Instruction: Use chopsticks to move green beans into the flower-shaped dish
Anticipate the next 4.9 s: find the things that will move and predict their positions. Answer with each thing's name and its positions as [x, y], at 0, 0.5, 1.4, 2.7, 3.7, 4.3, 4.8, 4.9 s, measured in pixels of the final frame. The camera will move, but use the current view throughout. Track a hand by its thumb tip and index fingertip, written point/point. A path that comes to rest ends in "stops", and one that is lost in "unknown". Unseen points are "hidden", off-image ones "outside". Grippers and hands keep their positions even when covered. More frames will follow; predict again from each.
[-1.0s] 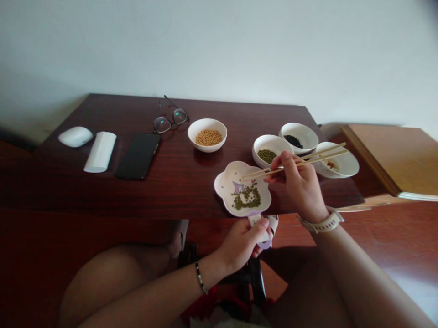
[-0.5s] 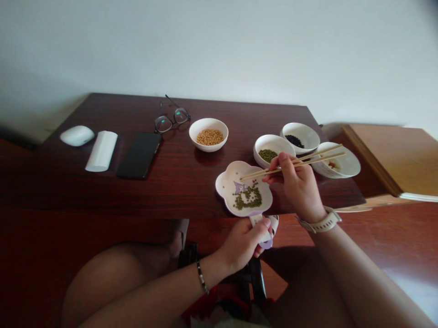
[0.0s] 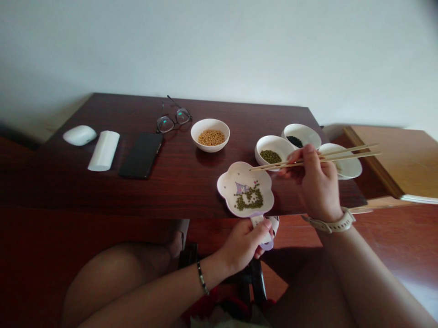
pair of wooden chopsticks: [313, 159] [353, 152] [310, 160] stops
right hand: [310, 144]/[293, 161] [341, 139]/[319, 157] [293, 151]/[284, 169] [292, 153]/[286, 172] [297, 150]/[289, 171] [295, 151]/[286, 172] stops

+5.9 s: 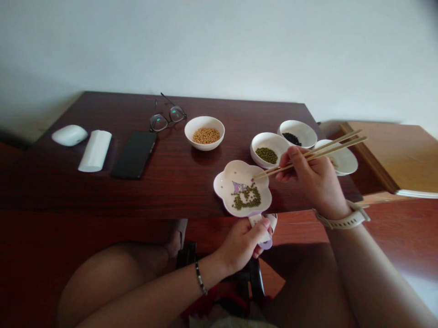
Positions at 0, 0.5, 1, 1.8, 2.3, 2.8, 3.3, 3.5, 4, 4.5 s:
pair of wooden chopsticks: [309, 157] [305, 157] [329, 149] [308, 156] [306, 156] [354, 144] [306, 156] [304, 157] [301, 157] [307, 155]
right hand: [290, 148]/[282, 167] [288, 147]/[279, 166] [321, 133]/[306, 153] [289, 148]/[281, 169] [288, 147]/[282, 169] [343, 127]/[323, 145] [289, 147]/[281, 167] [286, 148]/[278, 168] [285, 148]/[278, 169] [292, 144]/[284, 165]

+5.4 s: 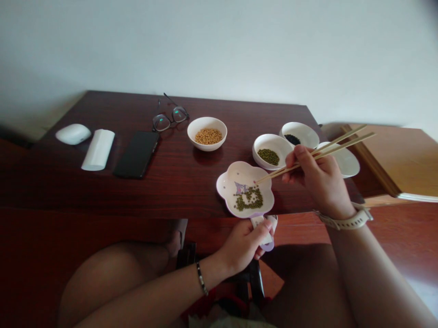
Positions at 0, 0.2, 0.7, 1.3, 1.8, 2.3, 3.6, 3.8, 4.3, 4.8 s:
pair of wooden chopsticks: [313, 158] [306, 159] [308, 159] [350, 149] [309, 158] [311, 157] [349, 149] [316, 156] [280, 174] [274, 177]
right hand: [296, 147]/[287, 167] [290, 149]/[282, 170] [291, 149]/[285, 170] [332, 133]/[311, 155] [290, 150]/[282, 172] [292, 149]/[285, 171] [331, 134]/[310, 156] [302, 144]/[289, 166] [263, 169]/[262, 188] [260, 167]/[260, 188]

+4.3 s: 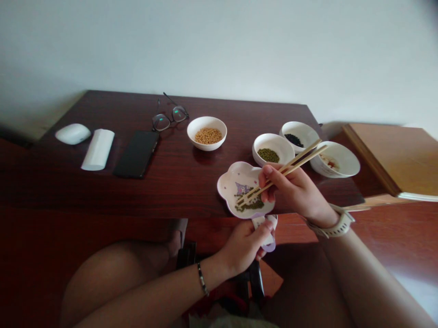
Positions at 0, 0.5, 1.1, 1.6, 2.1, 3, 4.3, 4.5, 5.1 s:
pair of wooden chopsticks: [281, 174] [275, 177] [274, 180] [279, 183] [284, 184] [310, 171] [300, 174] [309, 174] [330, 182]
left hand: [274, 220]/[272, 240] [275, 221]/[272, 241] [275, 223]/[271, 242] [275, 224]/[272, 241] [274, 226]/[271, 243] [274, 227]/[272, 246] [272, 232]/[268, 250] [270, 236]/[267, 255] [267, 245]/[262, 269]
right hand: [264, 168]/[262, 187] [261, 167]/[260, 188] [260, 169]/[259, 191] [266, 172]/[263, 192] [275, 170]/[268, 189] [295, 158]/[284, 176] [291, 156]/[276, 178] [304, 155]/[285, 178] [316, 164]/[292, 190]

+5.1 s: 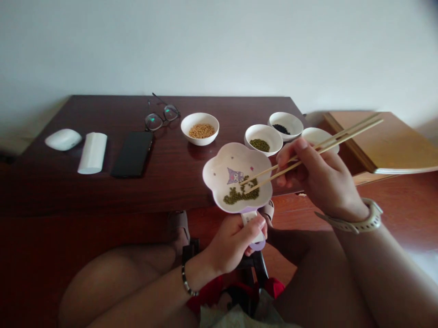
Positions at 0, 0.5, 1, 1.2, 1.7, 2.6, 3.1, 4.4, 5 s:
pair of wooden chopsticks: [310, 153] [304, 156] [286, 161] [282, 161] [280, 161] [277, 161] [271, 159] [275, 146] [267, 152]
flower-shaped dish with handle: [238, 179] [236, 179] [233, 178] [235, 177] [237, 176] [238, 175] [239, 174] [240, 168] [239, 170]
left hand: [265, 217]/[263, 239] [265, 217]/[265, 241] [263, 213]/[264, 234] [263, 212]/[263, 235] [265, 210]/[264, 232] [267, 206]/[266, 226] [265, 204]/[266, 222] [263, 193]/[263, 214] [262, 194]/[263, 214]
right hand: [298, 139]/[281, 165] [279, 148]/[266, 170] [262, 151]/[255, 174] [262, 150]/[255, 172] [260, 152]/[254, 174] [260, 151]/[253, 174] [262, 145]/[255, 165] [264, 137]/[258, 156] [255, 142]/[251, 162]

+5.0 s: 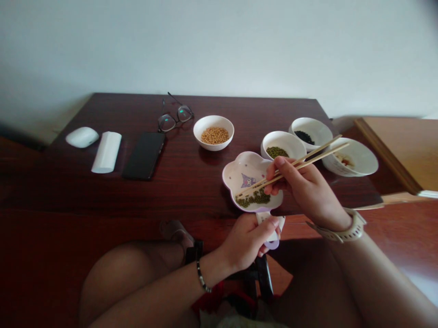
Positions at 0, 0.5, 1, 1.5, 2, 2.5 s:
pair of wooden chopsticks: [291, 169] [291, 169] [294, 169] [290, 170] [310, 159] [317, 166]
right hand: [277, 157]/[269, 178] [277, 157]/[267, 178] [279, 157]/[271, 178] [276, 160]/[268, 180] [301, 145]/[289, 165] [306, 151]/[293, 170]

